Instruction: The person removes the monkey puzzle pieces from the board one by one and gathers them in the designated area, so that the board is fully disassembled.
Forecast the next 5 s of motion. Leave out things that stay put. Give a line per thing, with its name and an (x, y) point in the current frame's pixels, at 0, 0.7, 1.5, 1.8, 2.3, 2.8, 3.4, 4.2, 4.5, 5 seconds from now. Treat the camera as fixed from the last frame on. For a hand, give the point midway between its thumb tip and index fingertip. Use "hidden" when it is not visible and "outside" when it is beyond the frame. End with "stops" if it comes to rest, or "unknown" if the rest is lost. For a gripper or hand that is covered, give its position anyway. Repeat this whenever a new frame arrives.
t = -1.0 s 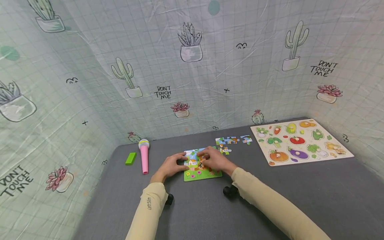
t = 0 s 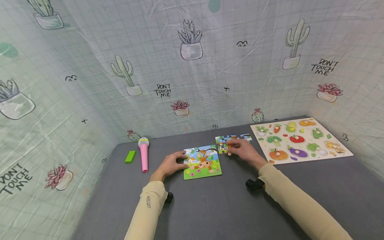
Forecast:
monkey face puzzle piece: (229, 149) (236, 148) stops
right hand: (226, 147) (235, 146) (235, 148) (235, 150) (235, 150) (234, 150) (233, 148) (209, 156) (209, 158) (209, 161)

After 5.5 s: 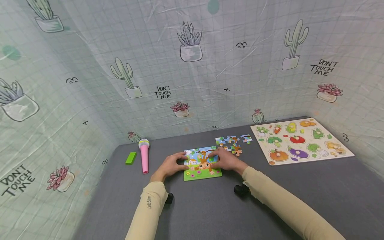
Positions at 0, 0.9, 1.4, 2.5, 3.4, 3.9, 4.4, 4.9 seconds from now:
blue and green edge puzzle piece: (213, 159) (213, 159) (212, 159) (212, 159) (215, 156) (227, 149) (245, 145) (250, 148)
right hand: (209, 163) (209, 164) (208, 164) (208, 162) (212, 158) (225, 151) (243, 144) (250, 146)

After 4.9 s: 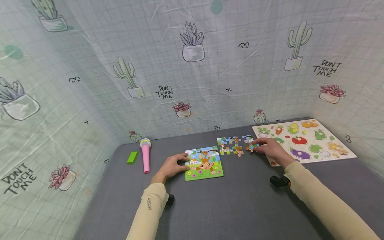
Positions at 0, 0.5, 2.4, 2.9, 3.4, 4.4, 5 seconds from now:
right hand: (252, 146) (251, 148) (254, 149) (234, 148) (197, 164) (190, 173) (189, 173)

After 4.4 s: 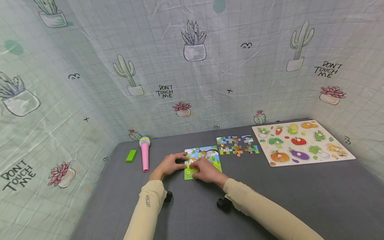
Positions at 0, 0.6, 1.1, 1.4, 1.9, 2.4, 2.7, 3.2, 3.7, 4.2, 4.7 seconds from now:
green corner puzzle piece with yellow flower: (189, 174) (189, 174) (189, 174) (189, 174) (189, 172) (190, 170) (194, 164) (224, 158) (230, 159) stops
right hand: (189, 173) (189, 172) (189, 172) (189, 172) (189, 172) (188, 169) (195, 162) (218, 156) (229, 158) (228, 161) (228, 162)

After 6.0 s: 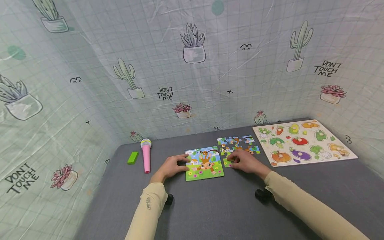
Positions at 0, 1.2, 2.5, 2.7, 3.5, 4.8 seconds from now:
right hand: (228, 164) (211, 160) (203, 172) stops

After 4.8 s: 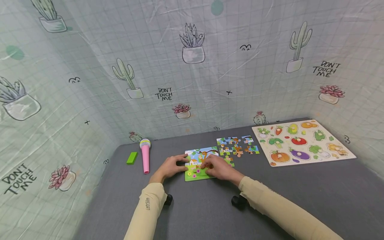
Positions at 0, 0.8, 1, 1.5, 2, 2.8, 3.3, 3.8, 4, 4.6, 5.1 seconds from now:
green edge puzzle piece with pink flower: (202, 173) (216, 163) (227, 161) (243, 163) stops
right hand: (203, 170) (217, 162) (226, 160) (242, 163) (243, 163) (244, 164) (242, 163) (242, 164) (242, 163) (222, 165) (212, 170)

